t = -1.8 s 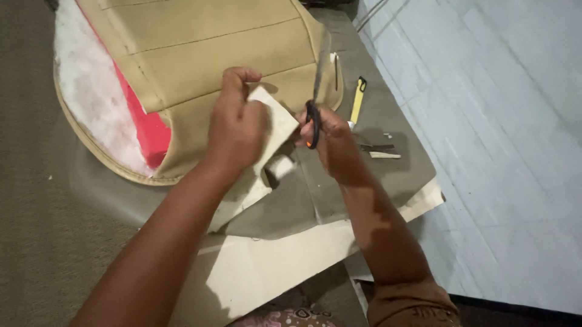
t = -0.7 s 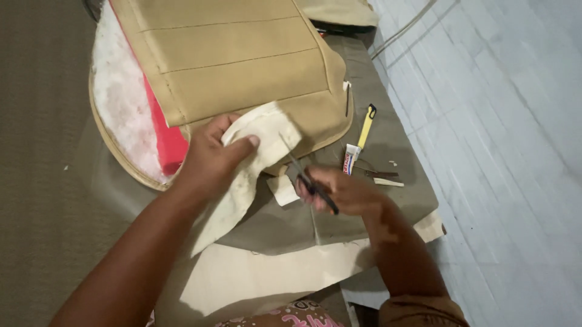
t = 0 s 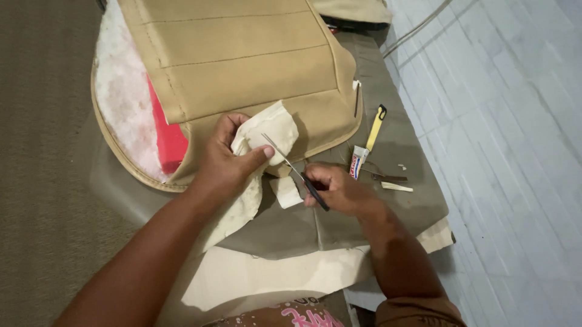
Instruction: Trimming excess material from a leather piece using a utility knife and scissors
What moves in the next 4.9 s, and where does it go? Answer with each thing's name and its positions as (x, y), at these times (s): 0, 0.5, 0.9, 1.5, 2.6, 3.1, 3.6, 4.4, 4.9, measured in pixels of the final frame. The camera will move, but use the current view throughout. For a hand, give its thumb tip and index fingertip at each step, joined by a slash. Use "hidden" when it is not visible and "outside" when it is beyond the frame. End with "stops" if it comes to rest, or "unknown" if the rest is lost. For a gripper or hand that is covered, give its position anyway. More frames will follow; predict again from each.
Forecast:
black-handled scissors: (298, 174) (295, 173) (298, 173) (298, 176) (322, 150) (311, 180) (307, 180) (302, 183) (302, 182)
cream-backed leather strip: (253, 180) (256, 191) (262, 191) (260, 198) (271, 199) (260, 187) (262, 187) (268, 196) (269, 196)
left hand: (273, 152)/(255, 128) (283, 167)/(265, 141) (275, 150)/(274, 161) (279, 153)/(279, 164) (283, 173)/(279, 174) (266, 153)/(267, 158) (268, 161)/(271, 168) (275, 164)/(276, 177) (265, 159)/(270, 175)
right hand: (301, 204)/(309, 195) (296, 205)/(305, 196) (300, 205)/(308, 195) (296, 200)/(303, 197) (310, 173)/(314, 170) (317, 209)/(320, 193) (310, 211)/(318, 203) (307, 222)/(310, 203) (308, 218)/(312, 202)

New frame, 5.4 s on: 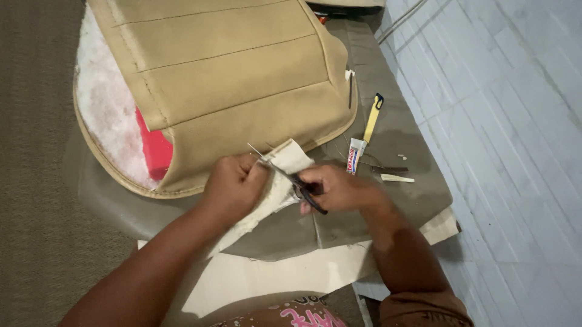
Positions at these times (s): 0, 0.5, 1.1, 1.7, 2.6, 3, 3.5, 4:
black-handled scissors: (292, 180) (290, 180) (290, 182) (325, 145) (304, 178) (301, 176) (297, 176) (294, 179)
cream-backed leather strip: (265, 200) (262, 206) (254, 220) (265, 189) (251, 182) (254, 188) (257, 192) (256, 199)
left hand: (256, 166)/(255, 184) (265, 175)/(259, 193) (273, 178)/(270, 194) (269, 162)/(268, 170) (267, 158)/(257, 170) (263, 155)/(261, 163) (259, 159)/(263, 172) (264, 165)/(259, 181)
right hand: (297, 216)/(305, 203) (294, 214)/(302, 208) (297, 211)/(304, 206) (310, 171)/(319, 167) (311, 212)/(316, 200) (305, 208)/(309, 200) (303, 211)/(306, 202) (298, 218)/(305, 203)

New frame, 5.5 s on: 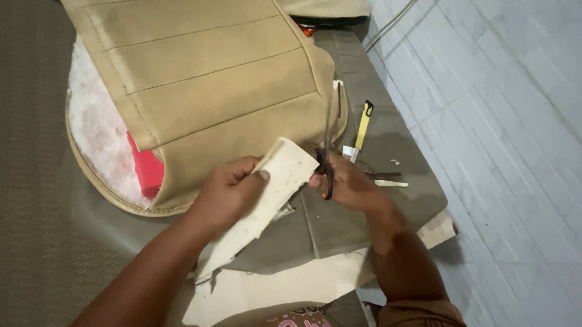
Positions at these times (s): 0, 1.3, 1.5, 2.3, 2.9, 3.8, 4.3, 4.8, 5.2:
black-handled scissors: (326, 154) (308, 176) (304, 184) (299, 184) (293, 182) (292, 183) (288, 187) stops
cream-backed leather strip: (261, 204) (243, 182) (253, 200) (252, 202) (249, 201) (253, 200) (253, 216) (248, 222) (249, 224)
left hand: (263, 176)/(273, 181) (238, 150)/(244, 161) (255, 170)/(258, 177) (255, 176)/(257, 181) (253, 174)/(257, 183) (254, 167)/(256, 176) (262, 178)/(256, 192) (269, 186)/(259, 195) (269, 187)/(258, 195)
right hand: (308, 177)/(309, 168) (322, 209)/(323, 192) (318, 213)/(319, 199) (314, 214)/(315, 200) (307, 212)/(312, 203) (306, 212)/(303, 202) (303, 218)/(301, 203) (297, 216)/(299, 208) (296, 212)/(298, 207)

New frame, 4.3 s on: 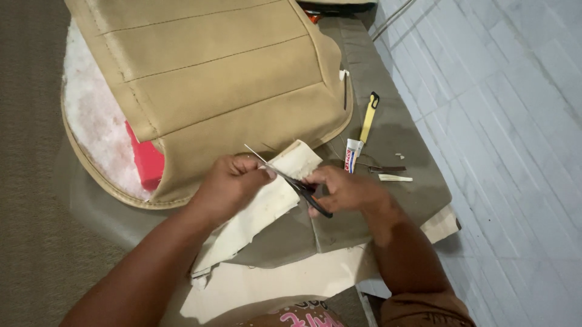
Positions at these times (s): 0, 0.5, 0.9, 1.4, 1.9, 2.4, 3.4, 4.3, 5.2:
black-handled scissors: (291, 181) (287, 179) (289, 177) (307, 162) (319, 170) (303, 182) (292, 181) (290, 179) (296, 170)
cream-backed leather strip: (256, 211) (251, 217) (252, 219) (265, 218) (256, 163) (267, 174) (262, 186) (269, 195) (282, 200)
left hand: (266, 172)/(259, 186) (273, 180)/(262, 189) (272, 181)/(261, 190) (286, 183)/(284, 179) (259, 153)/(254, 154) (269, 164)/(265, 165) (272, 179)/(267, 179) (258, 160)/(262, 176) (279, 171)/(283, 174)
right hand: (306, 213)/(304, 198) (300, 211)/(302, 203) (299, 207)/(301, 202) (298, 185)/(305, 181) (322, 206)/(323, 190) (313, 220)/(319, 205) (301, 215)/(304, 204) (297, 213)/(301, 204) (295, 196)/(299, 188)

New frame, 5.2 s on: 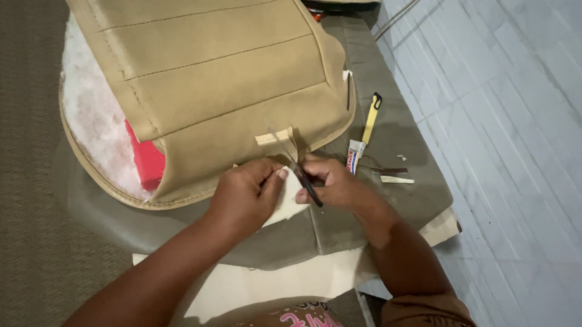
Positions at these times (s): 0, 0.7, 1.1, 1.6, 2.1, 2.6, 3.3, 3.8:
black-handled scissors: (297, 170) (310, 182) (300, 180) (295, 180) (293, 181) (292, 183) (327, 149) (303, 179)
cream-backed leather strip: (283, 200) (266, 145) (273, 153) (275, 174) (275, 182) (273, 189) (286, 176) (247, 127)
left hand: (280, 171)/(284, 173) (245, 145)/(251, 155) (255, 152)/(262, 161) (268, 162)/(273, 173) (257, 155)/(267, 169) (265, 161)/(271, 181) (281, 175)/(283, 179) (236, 142)/(247, 145)
right hand: (296, 196)/(300, 188) (315, 220)/(316, 203) (307, 215)/(312, 208) (300, 221)/(307, 208) (298, 220)/(303, 208) (292, 214)/(301, 207) (304, 171)/(309, 166) (304, 216)/(307, 208)

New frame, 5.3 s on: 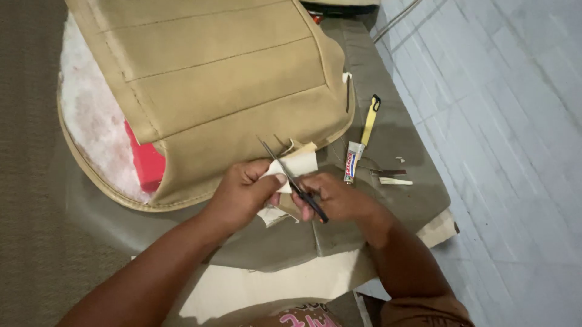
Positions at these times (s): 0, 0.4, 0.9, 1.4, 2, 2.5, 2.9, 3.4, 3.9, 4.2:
black-handled scissors: (294, 183) (293, 184) (305, 188) (320, 163) (330, 155) (334, 149) (329, 153) (309, 172) (320, 154) (320, 152)
cream-backed leather strip: (286, 169) (276, 177) (273, 182) hidden hidden hidden hidden hidden hidden hidden
bunch of small leather scraps: (280, 210) (280, 210) (280, 210) (290, 191) (297, 190) (296, 225) (293, 234) (289, 238) stops
small tan and cream leather piece: hidden hidden hidden hidden hidden (316, 185) (303, 189) (303, 189) (298, 195) (302, 190)
left hand: (281, 179)/(281, 193) (281, 179)/(281, 191) (283, 183)/(269, 202) (304, 208)/(307, 168) (302, 208)/(311, 190) (320, 227)/(301, 211) (285, 201)/(281, 193) (290, 200)/(288, 189) (290, 204)/(290, 188) (305, 197)/(304, 178)
right hand: (296, 220)/(304, 211) (295, 218)/(303, 212) (319, 228)/(318, 215) (325, 194)/(326, 195) (330, 185)/(325, 185) (332, 174)/(322, 178) (327, 179)/(313, 181) (311, 207)/(321, 191) (308, 181)/(317, 177) (306, 179)/(315, 174)

